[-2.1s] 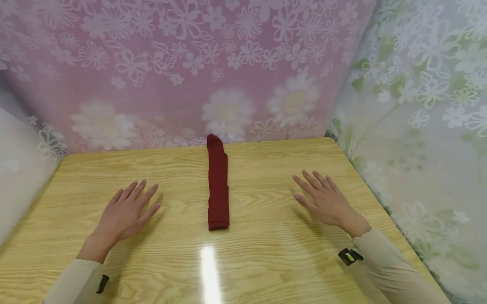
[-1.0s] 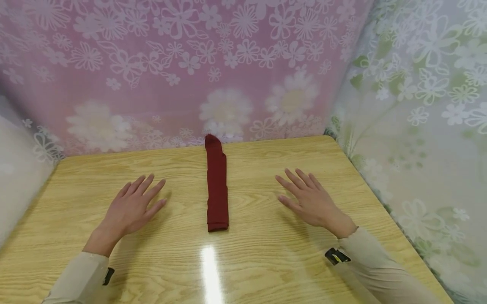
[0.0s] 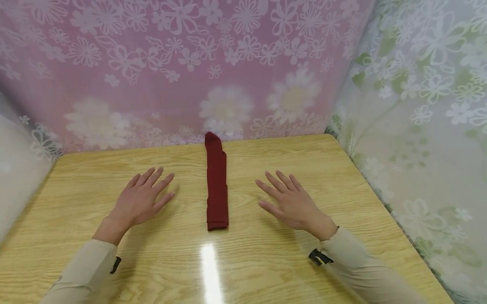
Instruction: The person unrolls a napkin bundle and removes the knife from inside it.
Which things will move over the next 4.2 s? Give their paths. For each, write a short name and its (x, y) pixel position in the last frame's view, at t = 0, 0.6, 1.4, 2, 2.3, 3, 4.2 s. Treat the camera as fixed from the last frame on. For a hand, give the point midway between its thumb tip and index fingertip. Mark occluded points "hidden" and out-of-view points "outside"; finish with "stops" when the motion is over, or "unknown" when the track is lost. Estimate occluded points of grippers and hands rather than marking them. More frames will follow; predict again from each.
right hand: (264, 192) (251, 193) unknown

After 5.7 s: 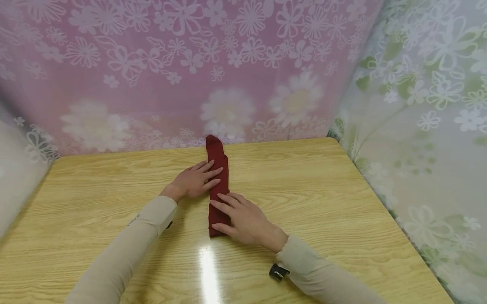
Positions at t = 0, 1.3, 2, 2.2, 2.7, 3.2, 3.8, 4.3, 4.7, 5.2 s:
right hand: (218, 213) (220, 219) (220, 218) (219, 220) (220, 221) (221, 219) (224, 219) (218, 221) (221, 219) (228, 218)

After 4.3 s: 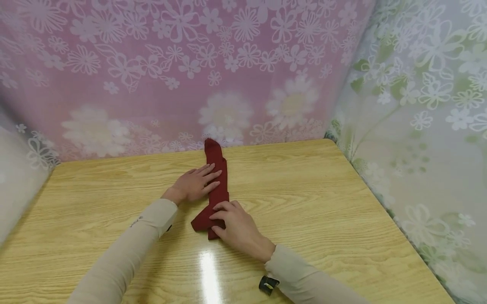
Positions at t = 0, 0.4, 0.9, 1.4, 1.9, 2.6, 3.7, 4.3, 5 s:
right hand: (217, 223) (219, 221) (227, 220) (234, 217) (240, 216) (252, 216) (270, 220) (279, 215) (268, 205)

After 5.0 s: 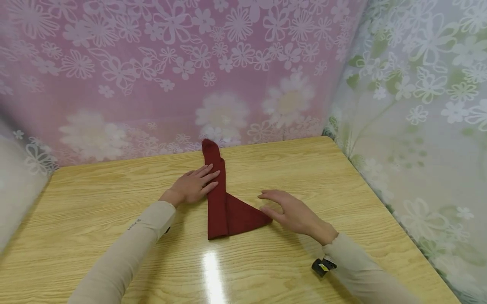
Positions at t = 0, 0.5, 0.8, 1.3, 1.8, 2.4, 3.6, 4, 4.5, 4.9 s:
right hand: (265, 204) (260, 205) (256, 207) (255, 208) (253, 210) unknown

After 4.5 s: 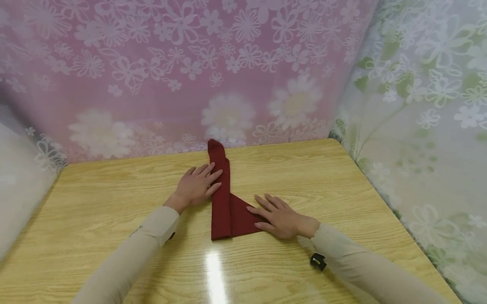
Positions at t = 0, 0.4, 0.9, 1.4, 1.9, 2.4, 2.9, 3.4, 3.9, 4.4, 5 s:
dark red cloth napkin: (224, 199) (223, 200) (224, 201) (223, 204) (223, 204) (224, 207) (225, 206) (223, 206) (220, 204) (212, 204) (213, 205)
left hand: (227, 178) (230, 179) (240, 182) (238, 188) (235, 190) (236, 190) (235, 189) (231, 188) (222, 185) (207, 186) (220, 184)

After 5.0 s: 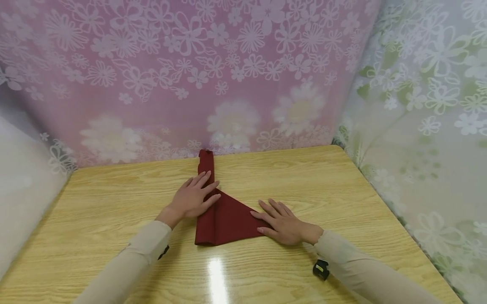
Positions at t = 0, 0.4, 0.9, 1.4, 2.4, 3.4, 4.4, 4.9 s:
dark red cloth napkin: (218, 209) (218, 210) (216, 210) (215, 209) (211, 209) (206, 209) stops
left hand: (224, 188) (225, 191) (219, 191) (216, 191) (202, 189) (195, 190) (204, 195) (198, 194)

